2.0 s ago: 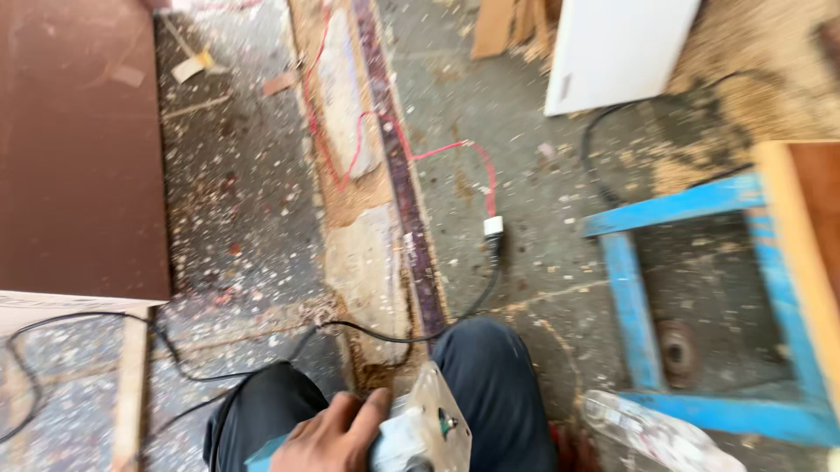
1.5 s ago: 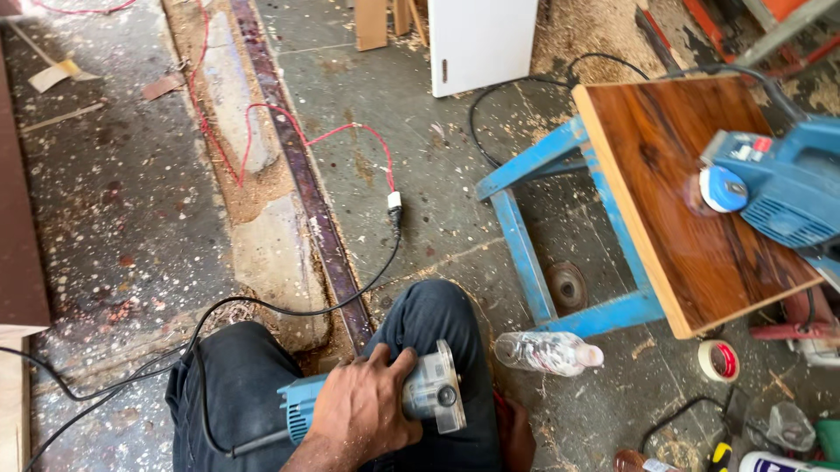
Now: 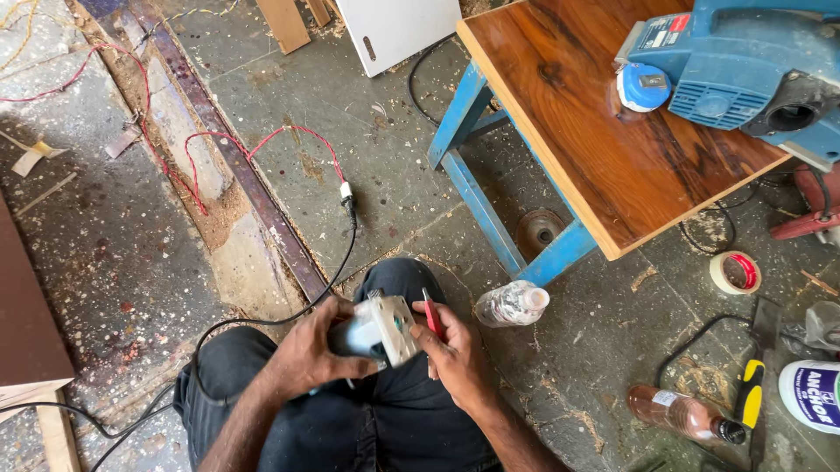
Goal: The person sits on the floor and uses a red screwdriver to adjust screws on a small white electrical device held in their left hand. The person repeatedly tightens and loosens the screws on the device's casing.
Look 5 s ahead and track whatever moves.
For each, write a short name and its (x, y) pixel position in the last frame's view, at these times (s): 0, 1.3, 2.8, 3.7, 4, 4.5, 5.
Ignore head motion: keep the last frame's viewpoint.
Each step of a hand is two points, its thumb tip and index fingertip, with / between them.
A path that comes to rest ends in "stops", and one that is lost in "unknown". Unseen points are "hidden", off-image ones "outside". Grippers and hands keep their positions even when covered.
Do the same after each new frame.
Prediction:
blue trim router with clear base: (361, 336) (322, 357) (329, 342) (275, 391) (269, 394) stops
red screwdriver: (432, 316) (413, 323) (454, 308) (372, 341) (385, 345) (378, 390) (374, 396)
left hand: (372, 369)/(354, 314) (375, 354)/(352, 311) (382, 347)/(361, 327) (334, 374)/(307, 340) (330, 378)/(308, 339) (332, 379)/(310, 332) (336, 384)/(308, 333)
right hand: (415, 328)/(414, 309) (396, 339)/(397, 327) (448, 295)/(439, 279) (354, 360)/(359, 349) (365, 358)/(366, 346) (371, 398)/(373, 366) (370, 398)/(366, 366)

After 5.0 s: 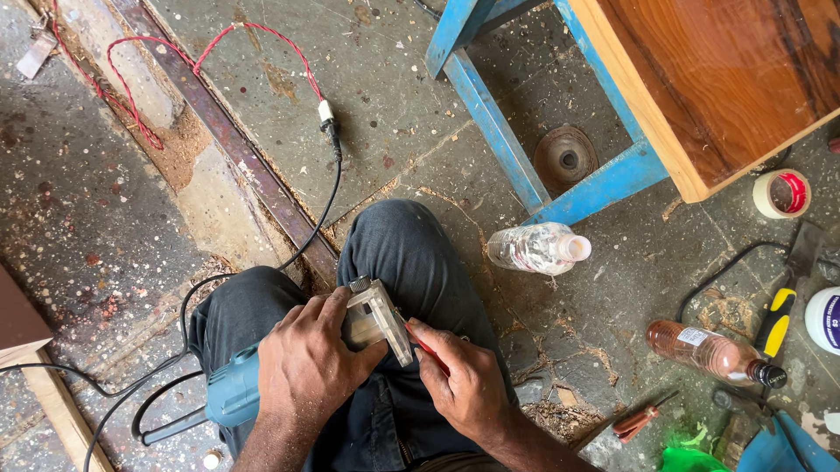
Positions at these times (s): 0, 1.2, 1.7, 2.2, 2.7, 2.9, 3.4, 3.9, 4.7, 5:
red screwdriver: (428, 351) (427, 346) (422, 350) (421, 345) (421, 342) (422, 342) (411, 309) (407, 301) (410, 305) (403, 307)
left hand: (385, 341)/(344, 285) (386, 340)/(347, 288) (387, 339)/(349, 286) (385, 337)/(346, 288) (382, 331)/(339, 299) (383, 330)/(337, 306) (386, 326)/(338, 297) stops
right hand: (424, 352)/(416, 320) (428, 356)/(425, 328) (423, 355)/(418, 326) (421, 353)/(416, 326) (426, 348)/(421, 323) (424, 345)/(422, 317) (399, 314)/(400, 296) (400, 308)/(403, 296) (399, 311)/(397, 298) (402, 315)/(401, 297)

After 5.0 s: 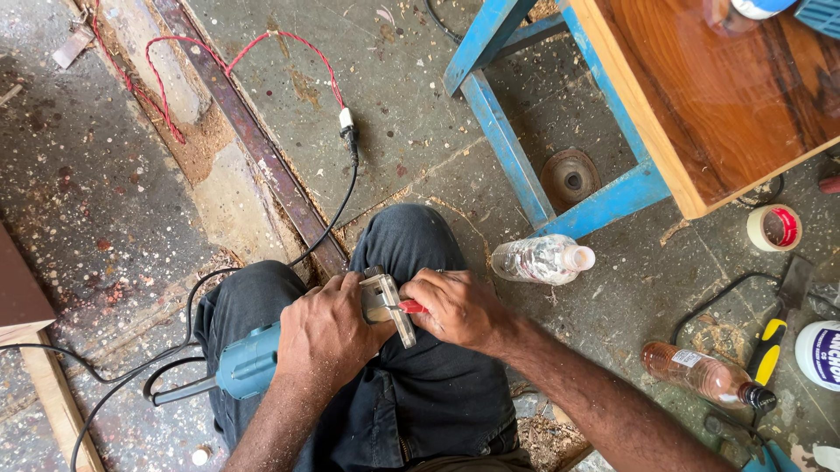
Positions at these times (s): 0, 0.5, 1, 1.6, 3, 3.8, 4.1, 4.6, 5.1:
red screwdriver: (412, 307) (445, 267) (411, 309) (447, 272) (420, 289) (437, 295) (431, 301) (429, 307) (447, 291)
right hand: (411, 314)/(412, 296) (424, 272)/(426, 269) (413, 313)/(414, 299) (427, 275)/(434, 272) (412, 299)/(415, 292) (413, 307)/(415, 289) (411, 309)/(413, 289) (414, 310)/(412, 296) (428, 280)/(431, 280)

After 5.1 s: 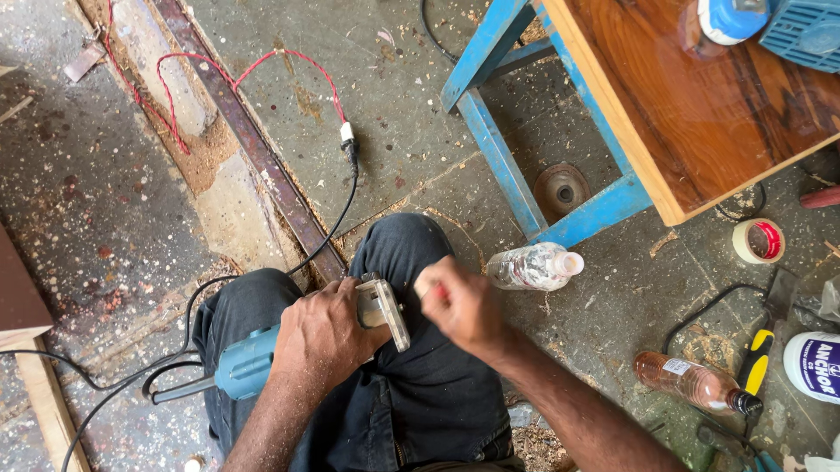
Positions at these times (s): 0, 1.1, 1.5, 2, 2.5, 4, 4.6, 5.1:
red screwdriver: (440, 294) (415, 321) (417, 327) (416, 331) (416, 333) (415, 332) (442, 191) (622, 335)
clear plastic bottle: (533, 266) (533, 266) (533, 266) (533, 266) (533, 266) (533, 266) (426, 174) (622, 301)
left hand: (391, 322)/(354, 287) (393, 322)/(360, 285) (392, 324)/(361, 280) (389, 325)/(360, 281) (384, 322)/(349, 292) (384, 316)/(347, 286) (377, 313)/(345, 279) (370, 323)/(340, 273)
right hand: (421, 284)/(425, 283) (420, 335)/(411, 324) (417, 339)/(412, 316) (417, 345)/(409, 321) (416, 344)/(409, 318) (415, 340)/(410, 316) (411, 207)/(448, 181) (582, 307)/(636, 288)

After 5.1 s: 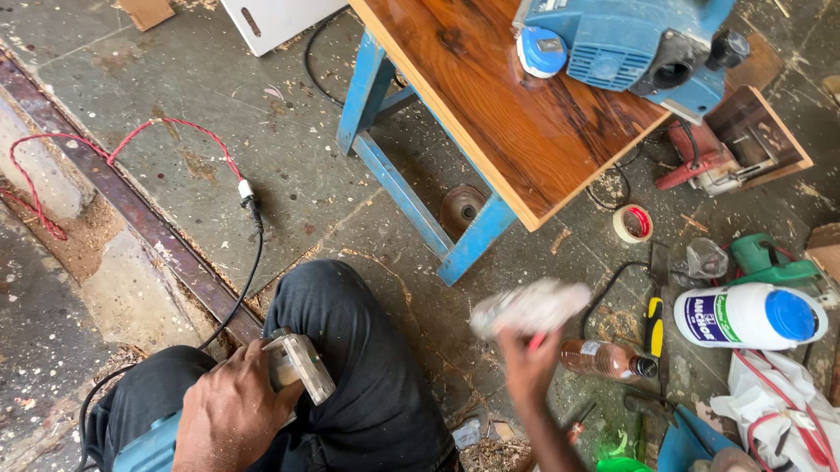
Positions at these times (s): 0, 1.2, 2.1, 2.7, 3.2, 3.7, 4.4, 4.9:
red screwdriver: (537, 341) (357, 370) (339, 378) (338, 377) (336, 373) (350, 349) (354, 339) (367, 344)
clear plastic bottle: (529, 309) (535, 257) stops
left hand: (295, 387)/(256, 342) (304, 380)/(263, 349) (303, 376)/(260, 361) (304, 376)/(258, 357) stops
right hand: (499, 323)/(539, 295) (358, 389)/(356, 352) (343, 393)/(337, 369) (343, 393)/(337, 368) (344, 390)/(337, 367) (327, 367)/(334, 330) (321, 359)/(338, 324) (337, 357)/(343, 337)

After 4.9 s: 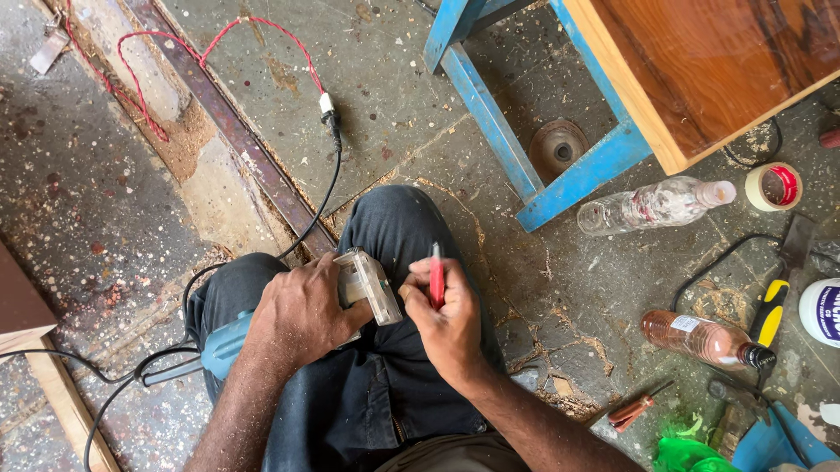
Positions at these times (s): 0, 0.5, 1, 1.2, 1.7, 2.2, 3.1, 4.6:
red screwdriver: (437, 279) (398, 282) (387, 289) (384, 291) (422, 250) (401, 286) (419, 252) (400, 309)
right hand: (404, 287)/(413, 268) (388, 291)/(386, 277) (386, 295)/(390, 277) (386, 298)/(390, 274) (405, 255)/(409, 256) (387, 288)/(385, 279) (406, 266)/(402, 267) (401, 304)/(391, 281)

